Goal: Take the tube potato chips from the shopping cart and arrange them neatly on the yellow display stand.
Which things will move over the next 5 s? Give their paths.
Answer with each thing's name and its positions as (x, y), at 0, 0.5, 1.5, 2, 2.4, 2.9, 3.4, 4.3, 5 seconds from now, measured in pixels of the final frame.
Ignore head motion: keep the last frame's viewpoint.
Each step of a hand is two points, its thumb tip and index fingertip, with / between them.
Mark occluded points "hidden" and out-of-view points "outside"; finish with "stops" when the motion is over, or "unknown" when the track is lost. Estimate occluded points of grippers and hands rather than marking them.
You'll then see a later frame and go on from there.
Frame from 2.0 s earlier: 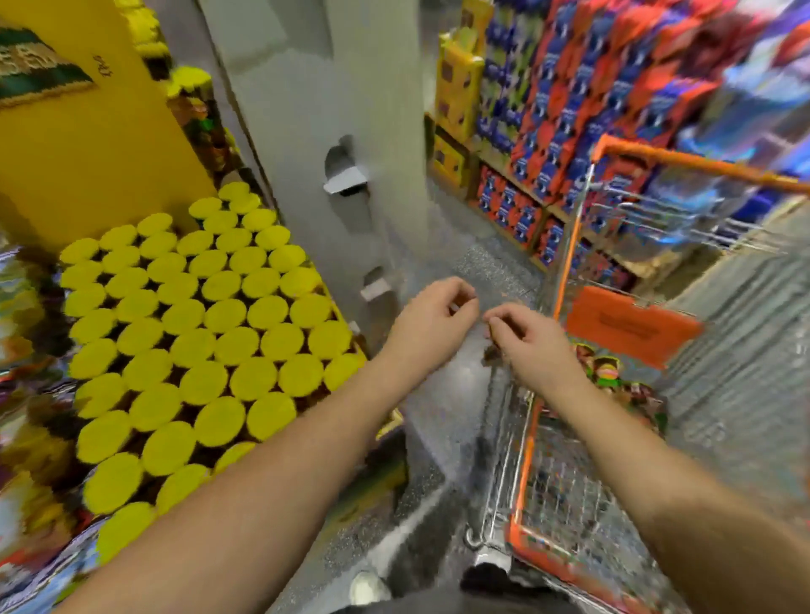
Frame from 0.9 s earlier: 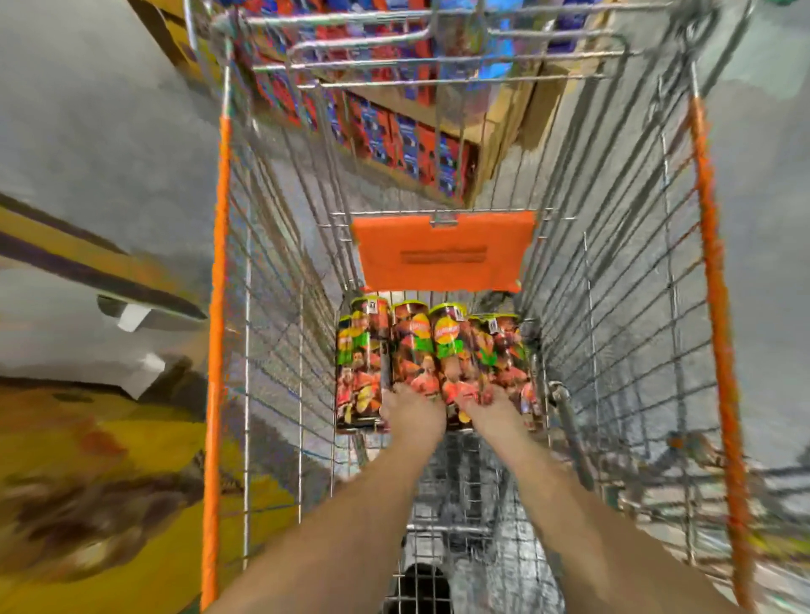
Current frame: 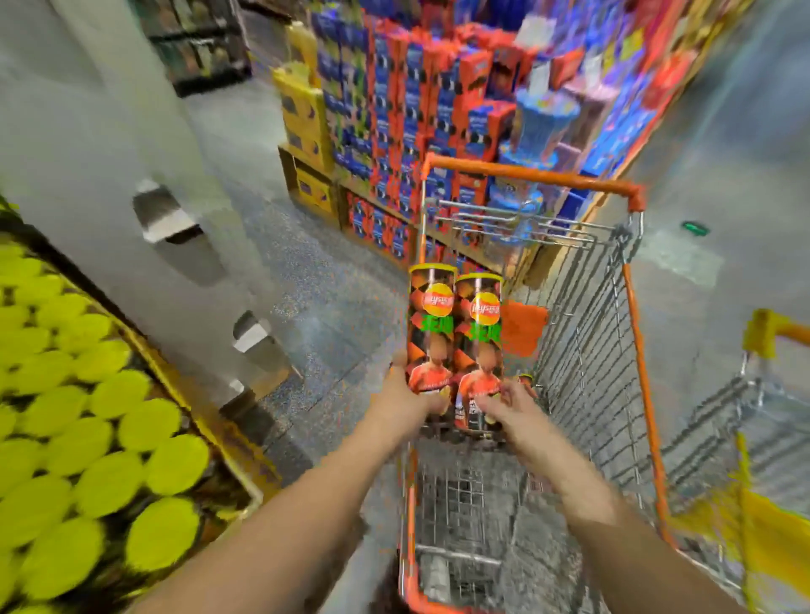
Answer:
yellow-lidded Lay's chip tube: (432, 342) outside outside outside outside outside stops
yellow-lidded Lay's chip tube: (478, 351) outside outside outside outside outside stops
left hand: (445, 401)/(424, 363) outside outside outside outside outside (119, 468)/(120, 452) (467, 399)/(457, 399) (468, 395)/(443, 396)
right hand: (466, 393)/(482, 386) (22, 511)/(68, 397) outside outside outside outside (236, 466)/(223, 458) (538, 428)/(535, 430) (522, 412)/(546, 408)

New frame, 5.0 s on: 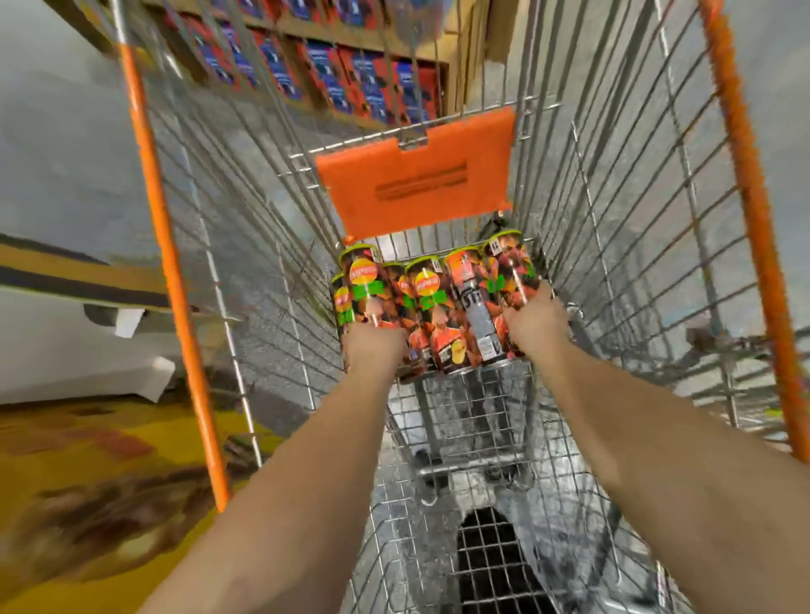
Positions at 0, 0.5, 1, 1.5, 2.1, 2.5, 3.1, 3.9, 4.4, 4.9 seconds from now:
yellow-lidded Lay's chip tube: (370, 301) (340, 306) outside outside outside outside outside outside stops
yellow-lidded Lay's chip tube: (518, 281) (447, 310) hidden outside outside outside outside outside stops
left hand: (409, 329)/(378, 335) (366, 507)/(341, 422) unknown
right hand: (507, 309)/(544, 286) (443, 394)/(423, 364) unknown

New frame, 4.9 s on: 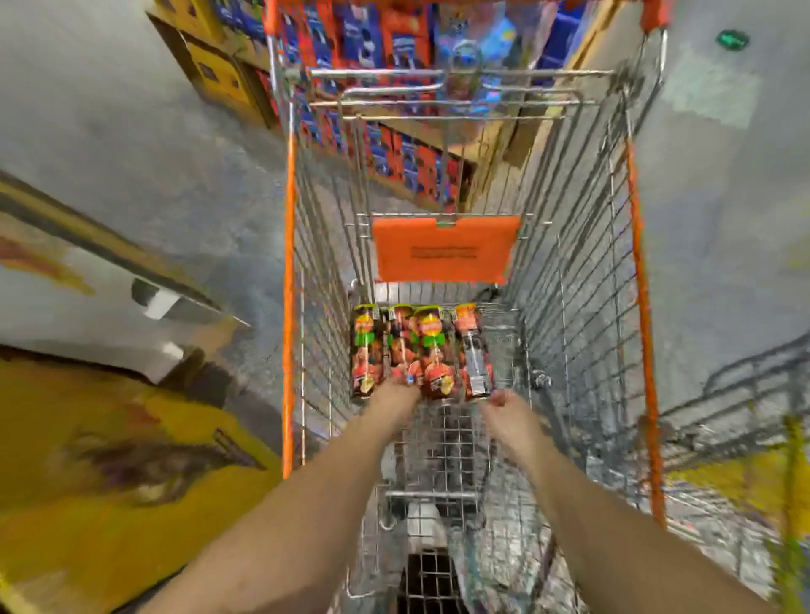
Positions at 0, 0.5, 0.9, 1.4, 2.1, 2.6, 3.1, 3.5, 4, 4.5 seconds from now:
yellow-lidded Lay's chip tube: (404, 348) (406, 345) (409, 349) (399, 364) hidden hidden outside outside outside outside
yellow-lidded Lay's chip tube: (473, 351) (471, 344) (479, 350) (471, 363) hidden hidden outside outside outside outside
left hand: (422, 390)/(414, 392) (411, 376)/(407, 373) (434, 373)/(402, 373) (427, 401)/(406, 388) unknown
right hand: (480, 402)/(485, 406) (465, 368)/(485, 348) (468, 369)/(491, 359) (464, 397)/(457, 385) unknown

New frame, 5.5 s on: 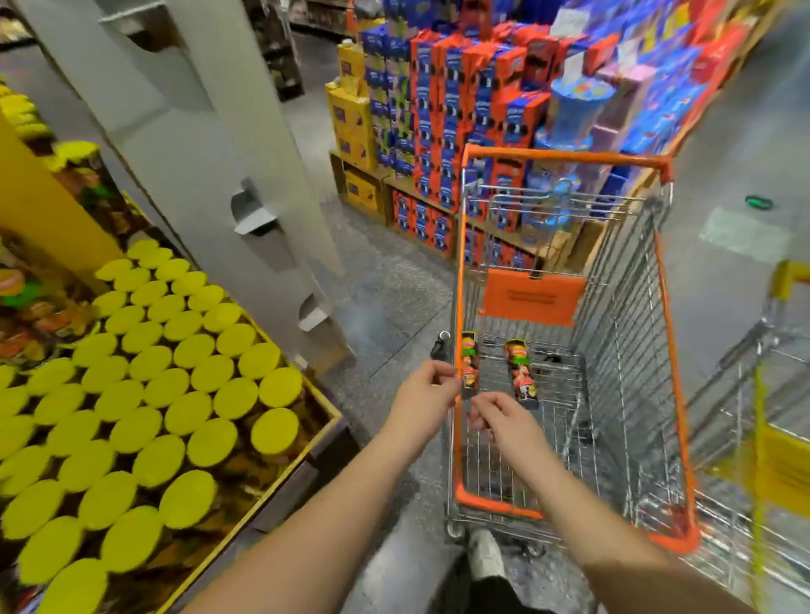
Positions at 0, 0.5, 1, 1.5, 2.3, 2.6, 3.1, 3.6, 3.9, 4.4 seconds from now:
yellow-lidded Lay's chip tube: (470, 360) (470, 360) (470, 356) (482, 376) (480, 289) (311, 287) (53, 353) (3, 319) (17, 328) (18, 341)
yellow-lidded Lay's chip tube: (521, 372) (521, 372) (521, 372) (525, 381) (529, 301) (371, 291) (121, 328) (53, 291) (63, 300) (63, 309)
left hand: (456, 384)/(457, 378) (519, 360)/(517, 358) (486, 372)/(469, 368) (508, 399)/(496, 401) (511, 359)/(469, 328) (328, 379)/(288, 328) (64, 424)/outside (29, 340)/outside (46, 342)/outside (46, 353)/outside
right hand: (478, 403)/(471, 409) (556, 381)/(547, 385) (528, 380)/(535, 386) (515, 396)/(527, 398) (496, 350)/(511, 335) (341, 366)/(364, 339) (104, 414)/(125, 359) (36, 338)/(67, 301) (45, 338)/(73, 302) (59, 345)/(76, 309)

